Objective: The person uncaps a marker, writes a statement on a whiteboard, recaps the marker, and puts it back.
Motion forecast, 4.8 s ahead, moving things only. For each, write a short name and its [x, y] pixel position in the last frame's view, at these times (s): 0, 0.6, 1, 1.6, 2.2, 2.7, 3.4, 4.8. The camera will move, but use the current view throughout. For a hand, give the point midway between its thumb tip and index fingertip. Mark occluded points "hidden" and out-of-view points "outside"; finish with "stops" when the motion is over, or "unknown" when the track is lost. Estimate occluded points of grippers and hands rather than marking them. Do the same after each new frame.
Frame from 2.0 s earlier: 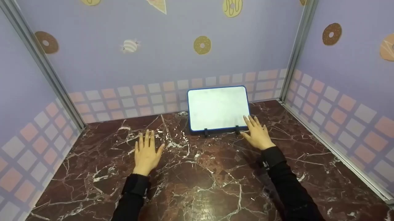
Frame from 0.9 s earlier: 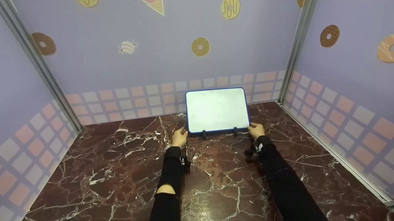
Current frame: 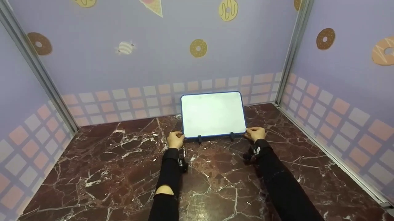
blue-framed whiteboard on stand: [214, 115] [208, 120] [203, 125] [195, 137] [195, 147] stops
left hand: [181, 131] [178, 140] [170, 147] [159, 162] [154, 175] [154, 176] [153, 171] [130, 149]
right hand: [244, 127] [240, 133] [236, 139] [233, 151] [236, 162] [236, 163] [237, 159] [259, 147]

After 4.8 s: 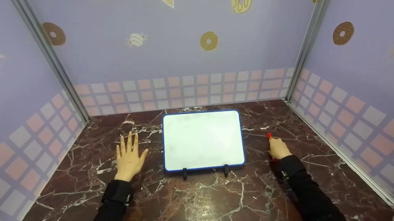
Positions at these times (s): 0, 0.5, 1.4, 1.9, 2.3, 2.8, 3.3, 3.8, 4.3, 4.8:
white marker with red end: [271, 141] [270, 142] [229, 124] [208, 139] [210, 141] [212, 132] [212, 131] [214, 130] [222, 123] [222, 124]
red marker cap: [269, 135] [267, 136] [215, 117] [196, 139] [196, 143] [194, 137] [195, 136] [196, 135] [161, 126] [151, 147]
left hand: [140, 139] [139, 139] [174, 126] [196, 138] [194, 140] [193, 135] [194, 135] [194, 133] [161, 124] [145, 146]
right hand: [267, 143] [269, 143] [229, 123] [211, 137] [210, 138] [211, 126] [214, 124] [217, 124] [226, 118] [225, 119]

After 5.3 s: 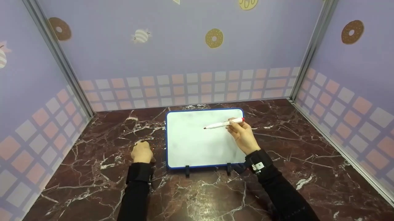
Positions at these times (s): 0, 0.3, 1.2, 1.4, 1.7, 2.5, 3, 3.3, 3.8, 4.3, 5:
white marker with red end: [225, 123] [225, 123] [226, 125] [223, 126] [213, 128] [196, 140] [194, 140] [193, 140] [194, 144] [195, 142] [197, 141]
left hand: [149, 152] [150, 152] [166, 133] [166, 137] [168, 136] [166, 132] stops
right hand: [228, 119] [229, 118] [227, 118] [223, 120] [211, 123] [186, 135] [183, 136] [183, 137] [186, 141] [188, 138] [190, 138]

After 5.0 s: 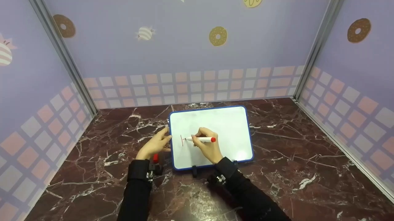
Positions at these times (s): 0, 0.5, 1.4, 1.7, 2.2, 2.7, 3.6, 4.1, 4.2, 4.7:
white marker with red end: [201, 139] [201, 137] [202, 141] [205, 139] [207, 138] [205, 139] [212, 135] [209, 134] [209, 134] [211, 137]
right hand: [193, 136] [192, 133] [195, 137] [198, 136] [200, 135] [197, 135] [203, 131] [200, 130] [200, 130] [203, 134]

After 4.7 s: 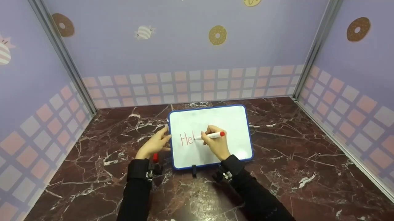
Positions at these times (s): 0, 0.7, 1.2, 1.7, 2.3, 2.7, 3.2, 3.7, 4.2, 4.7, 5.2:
white marker with red end: [211, 136] [214, 133] [214, 133] [213, 135] [218, 133] [218, 133] [218, 133] [224, 129] [231, 132] stops
right hand: [203, 133] [206, 129] [205, 129] [207, 132] [211, 130] [212, 129] [212, 130] [218, 126] [223, 129] stops

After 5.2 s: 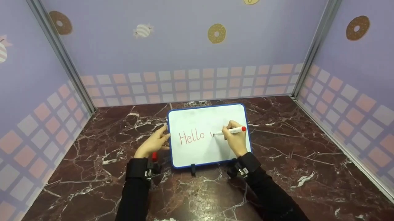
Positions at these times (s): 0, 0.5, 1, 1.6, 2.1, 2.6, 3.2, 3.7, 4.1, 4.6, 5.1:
white marker with red end: [230, 131] [231, 132] [233, 131] [236, 129] [237, 130] [237, 130] [241, 128] [241, 128] [242, 128] [243, 127] [245, 125]
right hand: [223, 128] [224, 128] [227, 128] [229, 125] [230, 126] [231, 127] [236, 124] [235, 125] [236, 125] [237, 123] [239, 121]

